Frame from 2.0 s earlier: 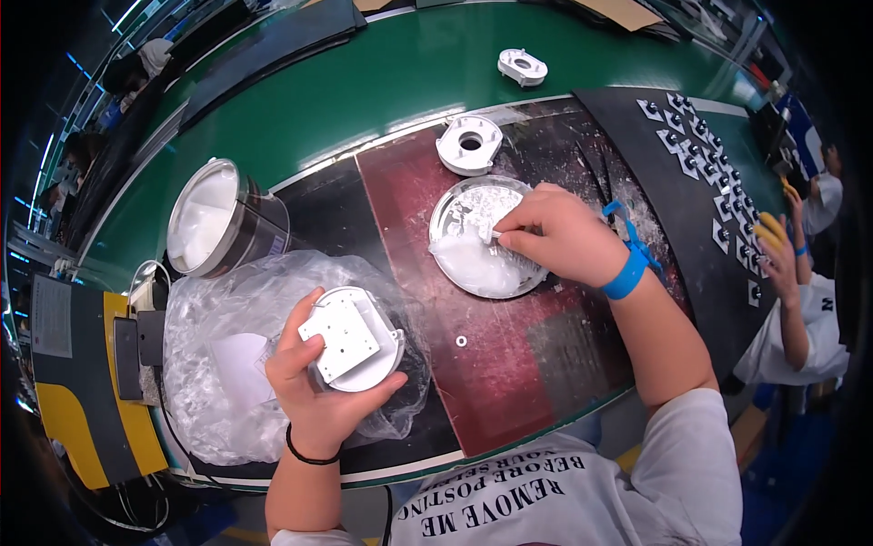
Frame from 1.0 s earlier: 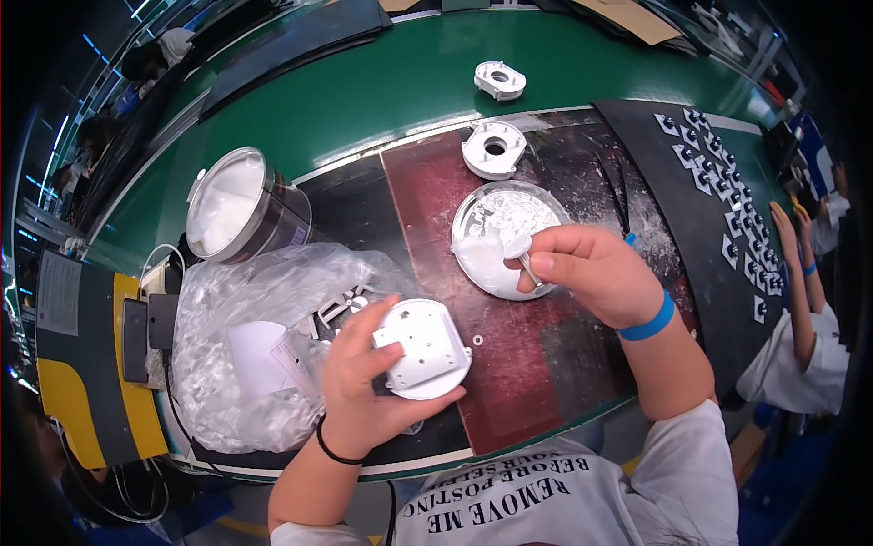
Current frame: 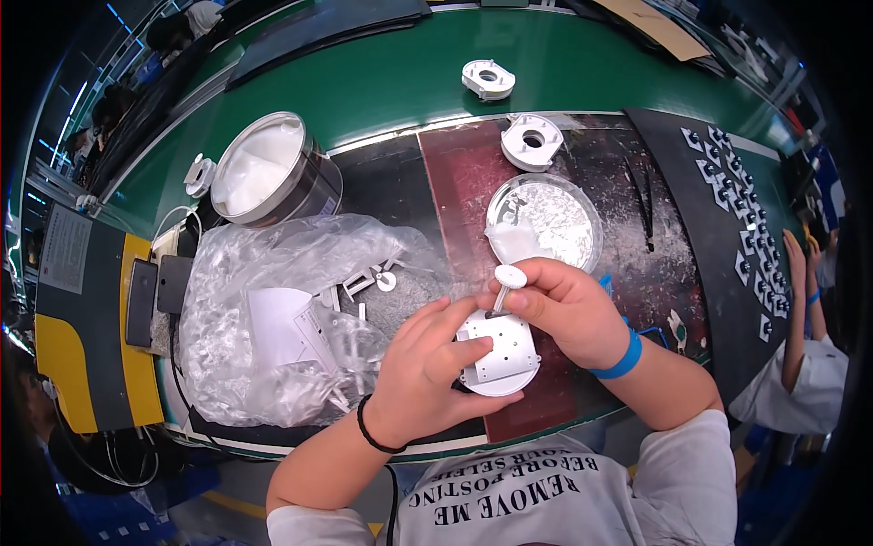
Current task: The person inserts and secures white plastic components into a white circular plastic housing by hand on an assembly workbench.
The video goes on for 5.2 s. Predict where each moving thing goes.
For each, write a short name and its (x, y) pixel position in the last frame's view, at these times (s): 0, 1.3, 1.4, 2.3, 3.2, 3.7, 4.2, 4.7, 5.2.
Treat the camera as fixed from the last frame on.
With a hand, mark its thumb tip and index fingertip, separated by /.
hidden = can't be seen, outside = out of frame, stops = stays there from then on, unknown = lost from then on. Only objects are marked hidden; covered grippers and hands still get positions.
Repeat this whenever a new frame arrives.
white round housing with plate: (496, 355) (548, 85) (538, 85) (418, 96) stops
white round plastic housing: (487, 79) (487, 79) (487, 79) (483, 351) (486, 364) (466, 336) stops
white plastic pin with round head: (507, 284) (548, 66) (539, 65) (418, 72) stops
square plate with holes: hidden hidden hidden hidden (733, 263) (563, 299) (478, 342) stops
left hand: (507, 392)/(492, 338) (471, 332)/(465, 294) (468, 331)/(464, 294) (480, 381)/(456, 319) (476, 384)/(479, 341) (482, 364)/(439, 292) (485, 370)/(461, 295) (488, 374)/(470, 312) (490, 374)/(477, 322)
right hand: (510, 300)/(485, 281) (544, 72)/(559, 63) (499, 71)/(506, 51) (503, 342)/(483, 263) (715, 263)/(730, 253) (570, 321)/(550, 287) (484, 339)/(483, 301) (488, 333)/(491, 298) (483, 330)/(490, 297)

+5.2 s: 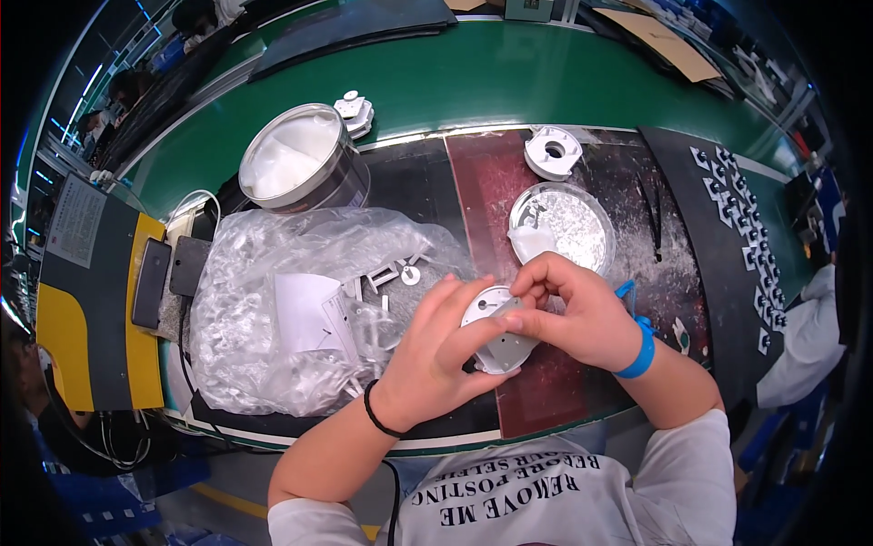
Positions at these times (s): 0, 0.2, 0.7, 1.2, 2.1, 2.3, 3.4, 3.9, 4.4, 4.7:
white round plastic housing: (496, 329) (495, 326) (493, 322) (495, 326) (497, 325) (490, 323) (370, 265) (405, 272) (428, 281) (435, 281)
square plate with holes: (502, 340) (499, 336) (492, 334) (491, 335) (478, 324) (473, 321) (348, 259) (402, 263) (421, 274) (423, 276)
left hand: (506, 371)/(503, 315) (503, 369)/(506, 318) (504, 368)/(507, 328) (504, 370)/(504, 330) (487, 366)/(483, 320) (484, 363)/(474, 316) (429, 309)/(333, 264) (447, 307)/(379, 263) (458, 321)/(406, 272) (458, 326)/(410, 273)
right hand: (506, 325)/(513, 295) (508, 317)/(514, 280) (506, 331)/(493, 307) (501, 325)/(499, 313) (646, 194)/(636, 185) (648, 199)/(637, 192) (479, 325)/(460, 304) (434, 302)/(428, 284) (468, 328)/(463, 308) (471, 332)/(476, 318)

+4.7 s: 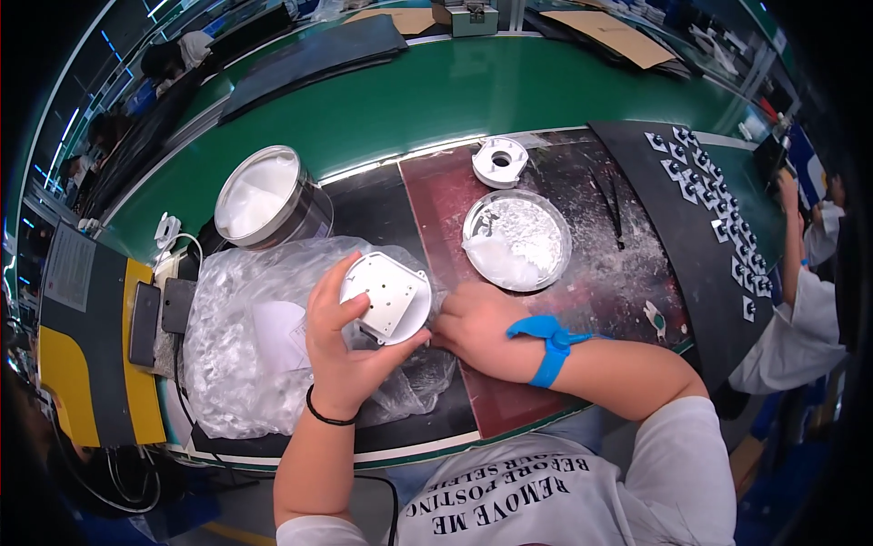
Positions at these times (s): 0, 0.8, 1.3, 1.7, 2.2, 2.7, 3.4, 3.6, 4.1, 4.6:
white round plastic housing: (386, 296) (398, 305) (400, 309) (404, 309) (409, 309) (458, 324) (457, 325) (455, 325) (454, 326) (482, 339)
white plastic pin with round head: hidden (518, 234) (514, 239) (515, 237) (523, 239) (508, 250) (528, 225) (529, 223) (529, 219) (491, 266)
square plate with holes: (381, 293) (391, 307) (392, 310) (397, 310) (402, 310) (462, 325) (461, 325) (459, 325) (458, 326) (487, 337)
left hand: (422, 336)/(366, 292) (425, 359)/(367, 309) (423, 362)/(365, 310) unknown
right hand: (439, 342)/(443, 328) (518, 240)/(519, 234) (515, 246)/(514, 243) (517, 245)/(518, 241) (526, 236)/(513, 240) (512, 272)/(494, 266) (532, 232)/(533, 228) (534, 228)/(535, 225) (541, 220)/(542, 216) (494, 287)/(469, 274)

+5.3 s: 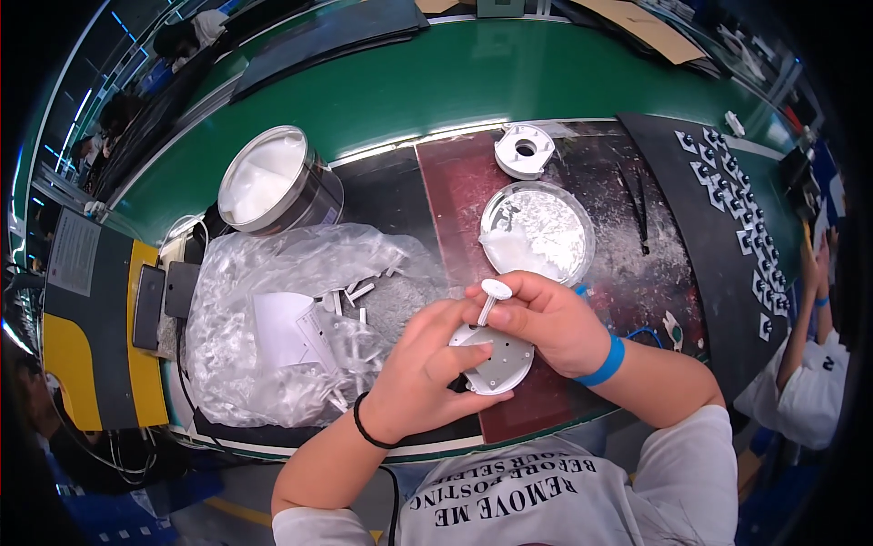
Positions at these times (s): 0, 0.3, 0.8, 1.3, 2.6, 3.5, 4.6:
white round plastic housing: (492, 358) (490, 353) (484, 280) (540, 95) (505, 93) stops
white round plastic housing: (524, 150) (524, 150) (524, 150) (524, 150) (440, 339) (440, 335) (464, 336)
white plastic pin with round head: (492, 295) (487, 318) (451, 277) (536, 75) (503, 69) stops
square plate with holes: (496, 359) (495, 356) (480, 273) (538, 87) (506, 81) stops
square plate with holes: hidden hidden hidden hidden hidden (762, 290) (534, 334)
left hand: (499, 390)/(492, 346) (499, 389)/(491, 343) (488, 374)/(446, 318) (466, 346)/(448, 300) (470, 385)/(456, 322) (457, 374)/(460, 329) (481, 375)/(445, 316)
right hand: (492, 313)/(468, 295) (488, 328)/(472, 285) (514, 287)/(507, 219) (540, 86)/(555, 86) (478, 365)/(455, 313) (734, 272)/(752, 272) (546, 326)/(527, 299)

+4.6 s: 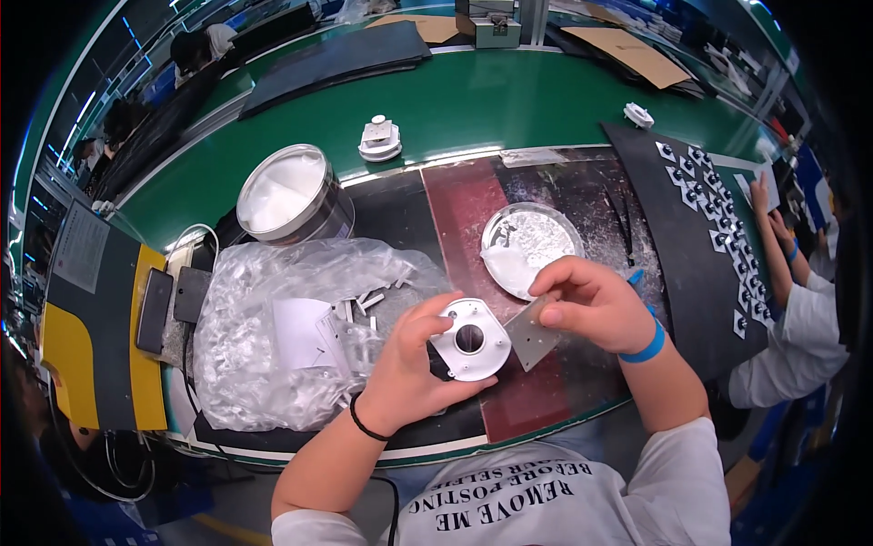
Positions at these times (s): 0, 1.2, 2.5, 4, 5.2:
square plate with holes: (533, 332) (674, 370) (475, 341) (467, 339) (464, 334)
left hand: (483, 377)/(454, 318) (466, 385)/(445, 312) (487, 383)/(443, 286) (479, 371)/(454, 307) (477, 374)/(461, 331)
right hand: (544, 323)/(526, 301) (687, 366)/(687, 353) (488, 373)/(471, 330) (488, 363)/(464, 336) (483, 362)/(468, 278)

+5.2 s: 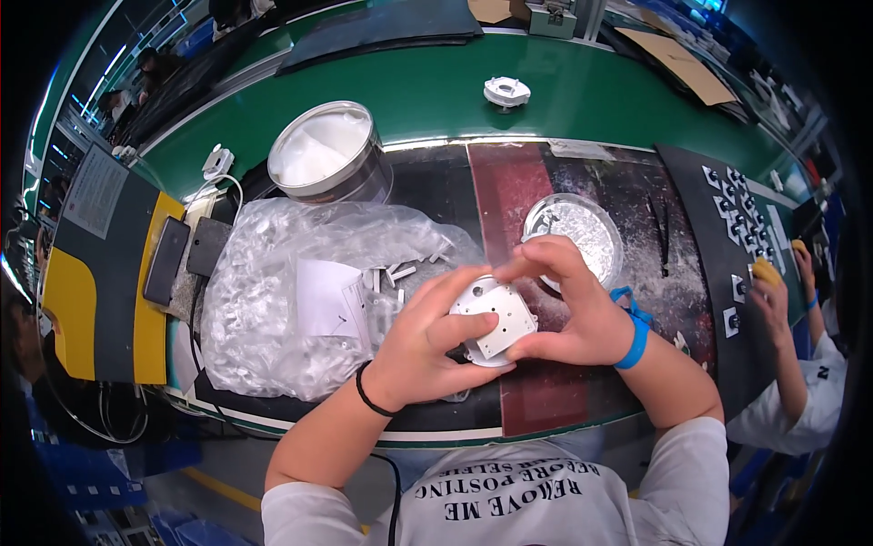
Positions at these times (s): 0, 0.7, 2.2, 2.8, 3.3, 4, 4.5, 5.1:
white round plastic housing: (491, 321) (489, 316) (432, 260) (433, 263) (438, 266) (452, 284) (463, 300) (465, 301)
white round plastic housing: (506, 91) (470, 95) (631, 189) stops
square plate with holes: (499, 321) (499, 320) (430, 254) (433, 256) (441, 261) (454, 280) (464, 299) (466, 300)
left hand: (503, 364)/(498, 317) (505, 357)/(500, 316) (461, 304)/(416, 252) (463, 304)/(419, 253) (467, 309)/(428, 258) (473, 327)/(443, 277) (478, 346)/(463, 290) (481, 347)/(467, 291)
right hand: (514, 353)/(512, 262) (470, 117)/(474, 97) (423, 351)/(408, 326) (465, 320)/(464, 294) (463, 317)/(476, 298) (587, 257)/(588, 247) (581, 265)/(582, 256) (581, 265)/(581, 256)

